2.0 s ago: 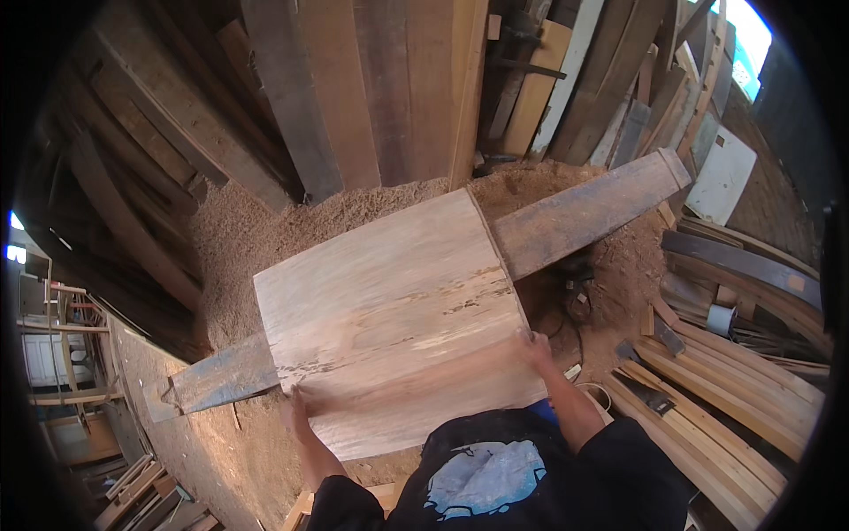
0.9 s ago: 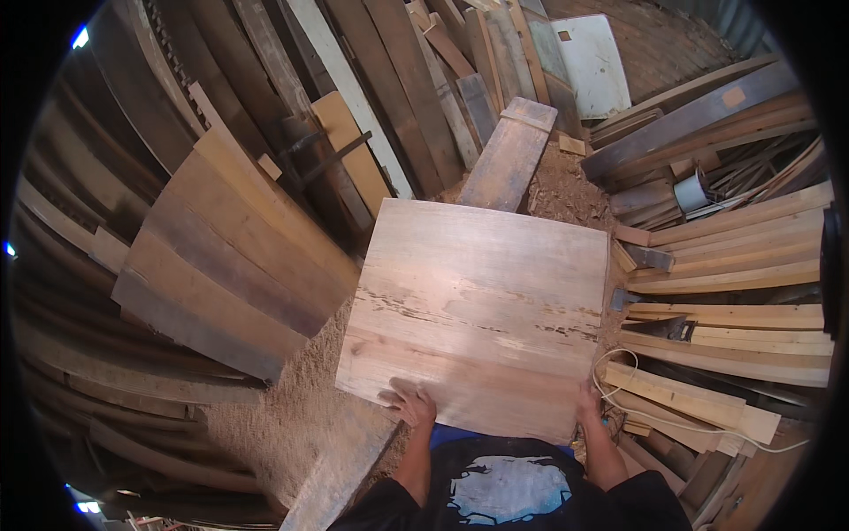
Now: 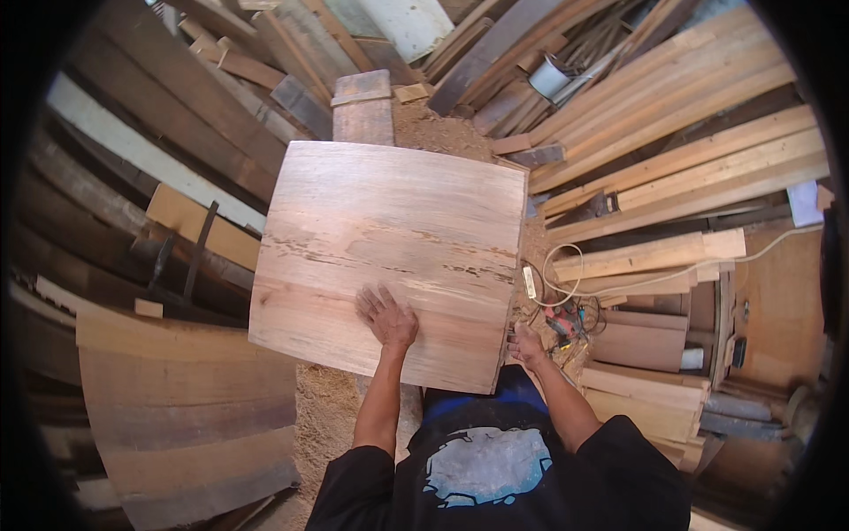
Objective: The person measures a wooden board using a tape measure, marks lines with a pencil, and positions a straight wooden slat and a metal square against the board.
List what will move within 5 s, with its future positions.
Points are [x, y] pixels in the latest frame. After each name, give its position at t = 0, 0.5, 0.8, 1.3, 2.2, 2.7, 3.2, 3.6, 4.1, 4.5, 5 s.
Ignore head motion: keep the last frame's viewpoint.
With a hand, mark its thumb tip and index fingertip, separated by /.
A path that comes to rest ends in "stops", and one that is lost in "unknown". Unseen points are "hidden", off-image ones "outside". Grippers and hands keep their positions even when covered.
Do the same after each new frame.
wide pale wooden board: [387, 259] [415, 245] stops
yellow and black tape measure: hidden hidden [567, 337] [567, 337] [567, 337] [567, 337] [567, 337] [567, 337] [567, 337] [567, 337] [561, 354]
left hand: [405, 305]/[375, 285] [392, 295]/[363, 272] [370, 280]/[342, 268] [332, 283]/[307, 275] [332, 276]/[304, 272] [335, 275]/[310, 274] [335, 281]/[312, 280] [332, 283]/[311, 283] [337, 280]/[314, 279] [324, 288]/[302, 287] [332, 280]/[320, 281]
right hand: [515, 323]/[510, 332] [525, 367]/[522, 373] [533, 342]/[529, 347] [550, 372]/[548, 380] [536, 362]/[539, 366] [546, 369]/[545, 373] [528, 362]/[526, 364] [531, 369]/[530, 372] [534, 362]/[536, 367] [540, 358]/[545, 369] [556, 370]/[551, 375]

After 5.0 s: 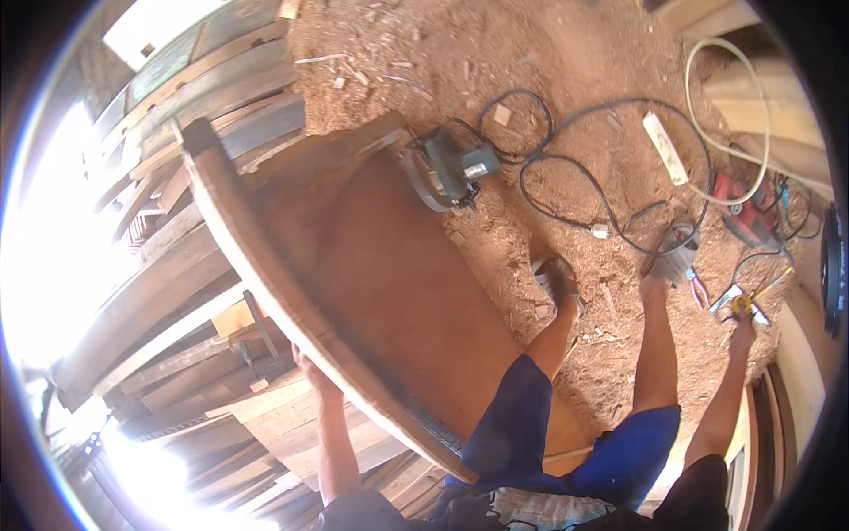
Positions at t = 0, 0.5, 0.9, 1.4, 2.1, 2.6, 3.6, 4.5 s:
yellow and black tape measure: [740, 307] [443, 489] [240, 456] [248, 411] [240, 462] [221, 252] [228, 168] [218, 177]
dark pencil: hidden hidden [343, 374] [319, 346] [352, 420] [236, 224] [274, 110] hidden
left hand: [305, 344]/[313, 333] [342, 317]/[315, 307] [350, 377]/[355, 321] [373, 397]/[354, 365] [273, 315]/[277, 316] [316, 249]/[295, 258] [314, 258]/[291, 269] unknown
right hand: [744, 303]/[738, 307] [584, 395]/[608, 341] [351, 435]/[375, 380] [314, 385]/[344, 336] [353, 449]/[364, 393] [244, 253]/[248, 216] [288, 155]/[284, 100] [281, 161]/[273, 110]

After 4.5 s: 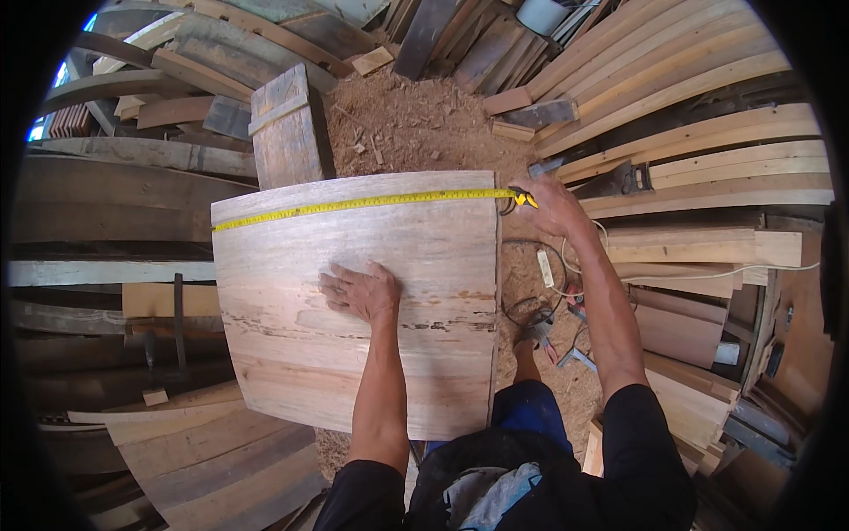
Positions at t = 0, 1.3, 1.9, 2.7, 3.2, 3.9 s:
wide pale wooden board: [356, 300] [356, 300] [356, 300] [356, 300] [363, 291] [334, 243]
yellow and black tape measure: [525, 199] [523, 201] [530, 293] [528, 336] [496, 331] [495, 296]
dark pencil: hidden hidden [536, 282] [532, 328] [502, 321] [503, 283]
right hand: [523, 209]/[516, 187] [524, 211]/[516, 188] [527, 297]/[528, 269] [521, 343]/[524, 317] [484, 333]/[491, 318] [487, 293]/[491, 280]

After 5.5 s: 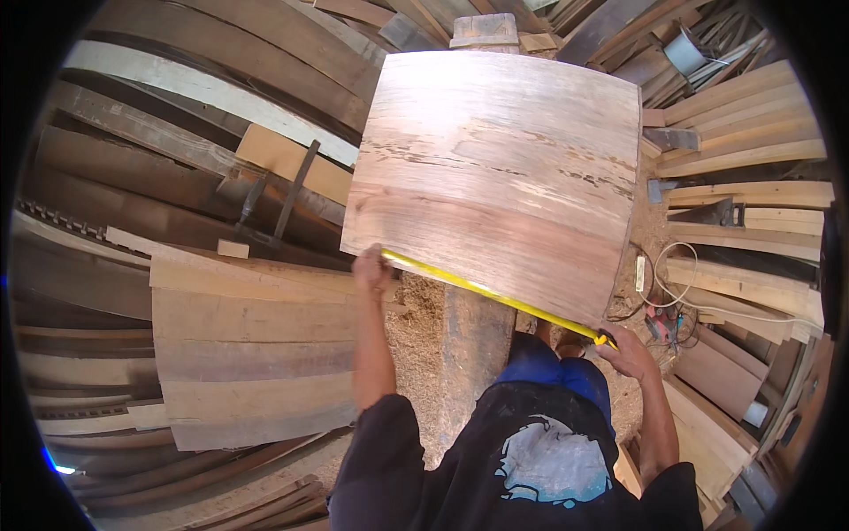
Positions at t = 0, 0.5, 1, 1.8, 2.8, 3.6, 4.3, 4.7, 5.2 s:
wide pale wooden board: [495, 175] [495, 175] [495, 175] [495, 175] [495, 175] [499, 164] [520, 151] [545, 153] [545, 153]
yellow and black tape measure: [604, 340] [540, 302] [625, 322] [627, 321] [479, 345] stops
dark pencil: [608, 335] hidden hidden [621, 315] hidden [605, 296] [613, 257] [624, 283] [608, 337]
left hand: [379, 244]/[384, 249] [410, 264]/[418, 258] [396, 259]/[404, 253] [393, 257]/[404, 252] [467, 322]/[468, 328] [484, 298]/[452, 260] [494, 267]/[469, 223] [526, 192]/[503, 161] [512, 190]/[491, 162]
right hand: [593, 348]/[593, 332] [547, 312]/[549, 294] [618, 333]/[618, 313] [619, 331]/[617, 311] [485, 348]/[475, 326] [592, 291]/[593, 290] [603, 256]/[610, 268] [620, 279]/[616, 288] [605, 335]/[603, 342]

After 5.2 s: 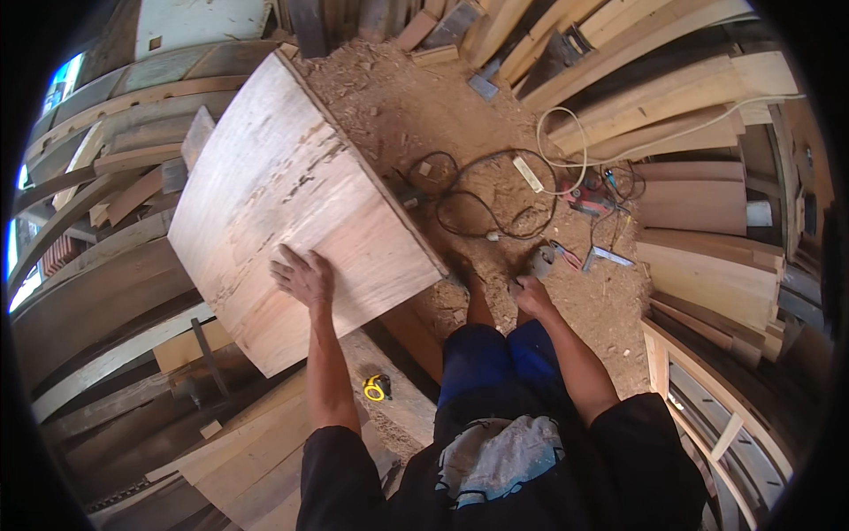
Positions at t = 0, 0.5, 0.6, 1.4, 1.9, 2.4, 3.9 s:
metal try square: [606, 255] [606, 255] [606, 255] [607, 259] [570, 245] [450, 220] [397, 224]
dark pencil: [516, 281] [563, 282] [572, 279] hidden hidden hidden [485, 257]
left hand: [312, 252]/[280, 246] [291, 258]/[267, 249] [285, 263]/[261, 254] [261, 250]/[239, 239] [285, 262]/[262, 255] [397, 281]/[367, 249] [430, 307]/[430, 258]
right hand: [509, 285]/[517, 288] [557, 285]/[561, 292] [566, 284]/[568, 291] [585, 262]/[591, 272] [569, 262]/[571, 265] [496, 288]/[494, 274] [467, 262]/[460, 256]

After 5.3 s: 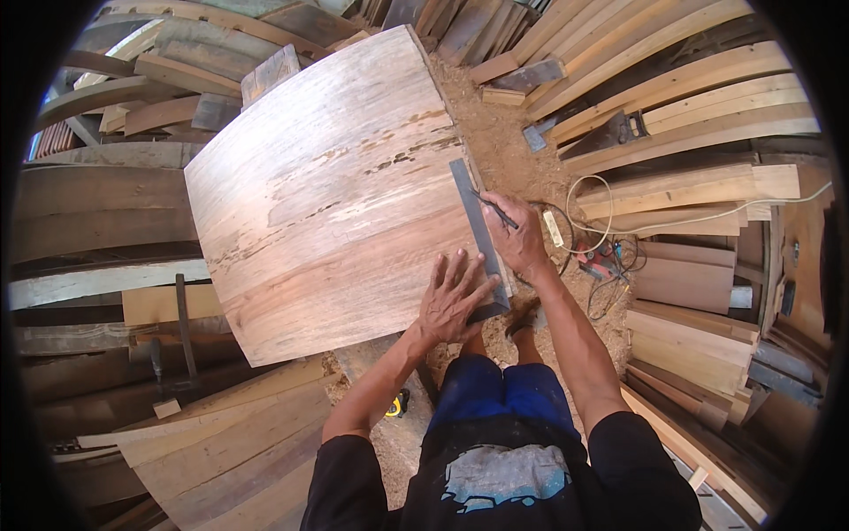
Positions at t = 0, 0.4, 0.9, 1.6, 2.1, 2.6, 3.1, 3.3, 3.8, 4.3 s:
yellow and black tape measure: [397, 404] [397, 404] [397, 404] [397, 404] [397, 404] [397, 404] [397, 404] [390, 402] [455, 421] [517, 345]
metal try square: [478, 232] [477, 231] [478, 230] [476, 231] [476, 230] [441, 293] [400, 454] [403, 456] [410, 461] [410, 461]
dark pencil: [496, 210] [494, 199] [531, 315] [491, 202] [527, 299] [528, 315] hidden hidden hidden hidden
left hand: [476, 328]/[498, 278] [477, 328]/[498, 278] [478, 327]/[496, 278] [476, 328]/[495, 279] [477, 326]/[495, 277] [454, 365]/[448, 344] [452, 450]/[438, 449] [457, 452]/[441, 451] [432, 409]/[453, 391] [500, 341]/[491, 324]
right hand: [489, 208]/[486, 195] [487, 197]/[484, 187] [523, 311]/[522, 301] [481, 196]/[478, 179] [516, 296]/[513, 289] [531, 323]/[528, 319] [411, 405]/[381, 379] [409, 405]/[380, 380] [468, 431]/[439, 405] [515, 359]/[508, 334]

